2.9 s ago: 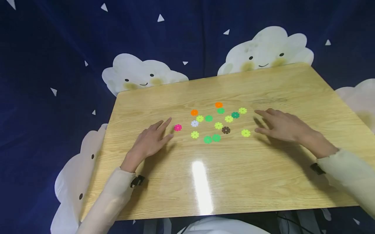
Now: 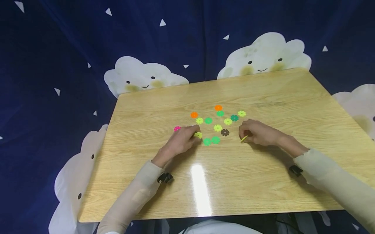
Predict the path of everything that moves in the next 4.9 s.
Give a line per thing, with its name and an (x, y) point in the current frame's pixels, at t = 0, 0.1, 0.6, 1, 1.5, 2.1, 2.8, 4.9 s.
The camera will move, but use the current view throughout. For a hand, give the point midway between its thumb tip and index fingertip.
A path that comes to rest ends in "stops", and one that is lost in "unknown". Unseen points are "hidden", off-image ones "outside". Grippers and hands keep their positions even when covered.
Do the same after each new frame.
yellow-green snowflake disc: (199, 135) (200, 134) (201, 133) (198, 125) (205, 123) (210, 125) (211, 126) (214, 132)
yellow-green snowflake disc: (244, 138) (242, 138) (237, 135) (230, 129) (223, 125) (220, 126) (219, 128) hidden
left hand: (200, 138) (203, 138) (205, 136) (201, 130) (207, 129) (213, 131) (214, 133) (214, 134)
right hand: (244, 141) (243, 140) (240, 137) (233, 131) (226, 122) (223, 123) (222, 127) unknown

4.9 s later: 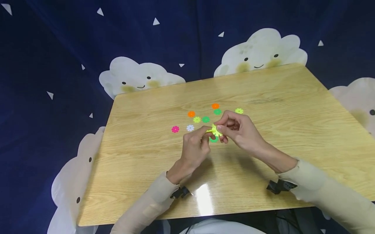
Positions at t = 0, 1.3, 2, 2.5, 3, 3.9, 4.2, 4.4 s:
yellow-green snowflake disc: (210, 131) (204, 132) (198, 131) (196, 132) (197, 132) (197, 131) (195, 128) (195, 128)
yellow-green snowflake disc: hidden (213, 130) (207, 129) (205, 130) (205, 130) (206, 129) (204, 126) (204, 126)
green snowflake disc: (214, 139) (214, 139) (214, 139) (214, 139) (215, 139) (216, 130) (218, 126) (219, 124)
left hand: (210, 133) (218, 131) (212, 130) (210, 131) (211, 132) (211, 130) (209, 127) (209, 127)

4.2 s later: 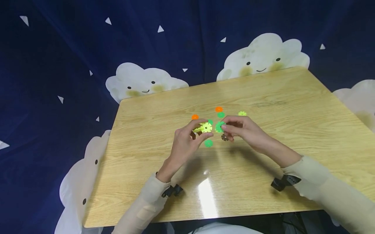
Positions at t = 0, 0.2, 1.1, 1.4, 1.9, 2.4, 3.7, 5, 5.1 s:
yellow-green snowflake disc: (207, 127) (206, 128) (210, 127) (210, 125) (210, 126) (210, 126) (205, 131) (201, 133) (201, 133)
green snowflake disc: (220, 127) (221, 124) (219, 123) (218, 121) (218, 122) (218, 123) (215, 126) (210, 128) (210, 128)

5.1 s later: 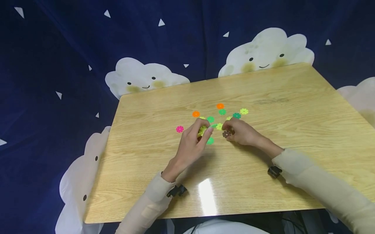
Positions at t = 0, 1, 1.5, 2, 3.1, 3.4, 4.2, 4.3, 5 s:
yellow-green snowflake disc: (202, 131) (203, 131) (205, 132) (204, 132) (207, 133) (207, 135) hidden hidden (209, 135)
green snowflake disc: (213, 127) (214, 127) (216, 128) (215, 127) (216, 129) (217, 130) (219, 133) (219, 132) (216, 130)
brown snowflake disc: (226, 134) (224, 132) (223, 132) (224, 122) (224, 127) (226, 128) (225, 131) (224, 130) (222, 126)
left hand: (212, 129) (213, 130) (214, 130) (214, 130) (217, 131) (218, 133) (220, 136) (220, 136) (219, 132)

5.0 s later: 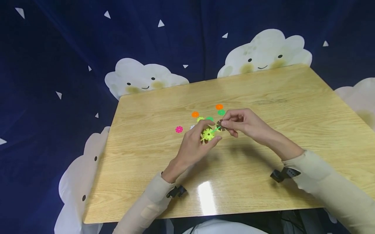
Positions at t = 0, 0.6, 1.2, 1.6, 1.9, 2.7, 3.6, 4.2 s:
yellow-green snowflake disc: (209, 135) (213, 144) (212, 148) stops
green snowflake disc: (215, 129) (217, 136) (213, 139) (210, 138) stops
brown snowflake disc: (221, 125) (219, 129) (215, 131) (212, 131) stops
yellow-green snowflake disc: (229, 120) (229, 120) (229, 120) (229, 120) (229, 120) (229, 120) (230, 133) (223, 126)
left hand: (219, 131) (216, 128) (214, 131) (211, 131) stops
right hand: (224, 126) (222, 129) (219, 127) (229, 114) (235, 115) (230, 120) (233, 133) (225, 129)

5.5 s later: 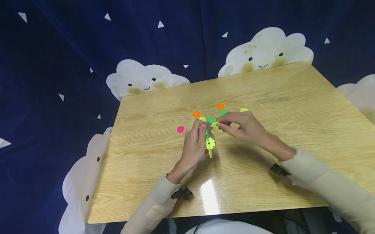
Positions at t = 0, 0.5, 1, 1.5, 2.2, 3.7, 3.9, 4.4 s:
yellow-green snowflake disc: (210, 153) (211, 152) (218, 155) (219, 157) (215, 157) stops
yellow-green snowflake disc: (210, 143) (211, 143) (214, 146) (214, 149) stops
yellow-green snowflake disc: (244, 110) (244, 110) (244, 110) (244, 110) hidden (243, 113) (241, 115) (226, 118)
left hand: (209, 127) (210, 127) (211, 129) (217, 130) (213, 132) stops
right hand: (220, 126) (219, 127) (218, 129) (218, 131) (232, 106) (244, 114) (241, 116) (227, 119)

